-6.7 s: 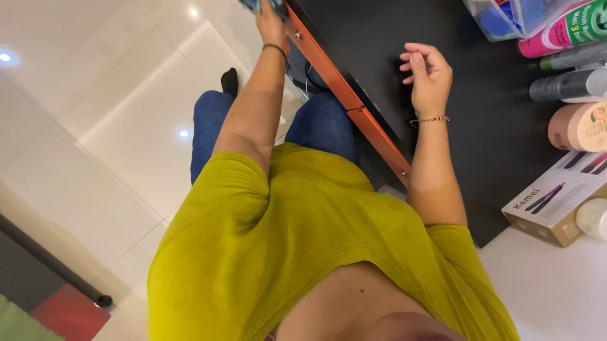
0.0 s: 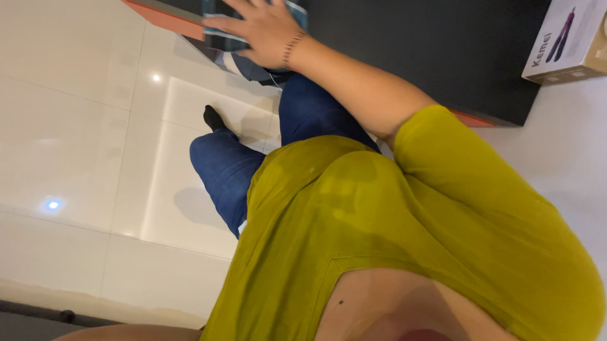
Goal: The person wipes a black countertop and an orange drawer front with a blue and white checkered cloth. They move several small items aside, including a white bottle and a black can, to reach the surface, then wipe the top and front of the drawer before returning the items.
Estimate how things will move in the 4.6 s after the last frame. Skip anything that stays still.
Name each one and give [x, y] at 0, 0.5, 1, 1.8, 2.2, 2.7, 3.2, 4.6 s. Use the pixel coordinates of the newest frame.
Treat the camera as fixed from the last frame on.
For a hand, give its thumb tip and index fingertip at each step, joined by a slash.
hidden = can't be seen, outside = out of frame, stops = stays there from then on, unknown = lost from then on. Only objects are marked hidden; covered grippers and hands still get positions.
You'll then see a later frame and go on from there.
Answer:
blue and white checkered cloth: [237, 27] [456, 17] [384, 46] [298, 47] [250, 48] [273, 36] [298, 19] [303, 8]
right hand: [240, 52]/[210, 21] [396, 22]/outside [363, 59]/[354, 32] unknown

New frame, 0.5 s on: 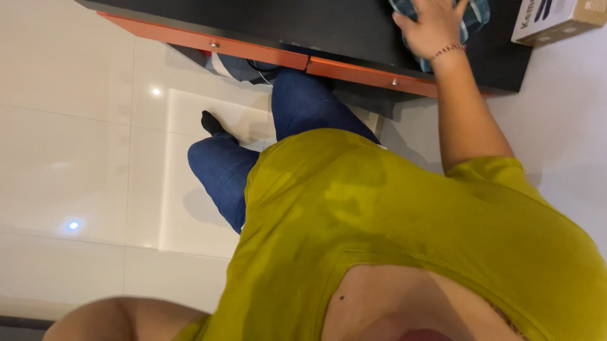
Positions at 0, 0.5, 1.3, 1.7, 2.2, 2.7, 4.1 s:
blue and white checkered cloth: [446, 24] [377, 52] [294, 54] [247, 55] [269, 43] [293, 26] [298, 15]
right hand: [388, 28]/outside [358, 64]/[348, 39] unknown

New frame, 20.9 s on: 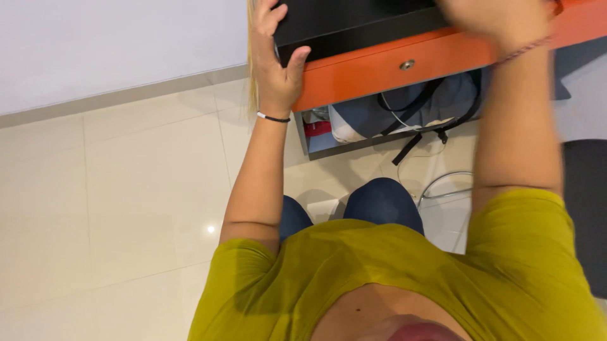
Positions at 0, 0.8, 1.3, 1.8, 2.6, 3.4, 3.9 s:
blue and white checkered cloth: hidden hidden [415, 32] [305, 142] [210, 235] [214, 283] outside
left hand: [309, 50]/[282, 8] [360, 99]/[324, 43] [353, 136]/[333, 82] [214, 317]/[135, 327] outside outside outside

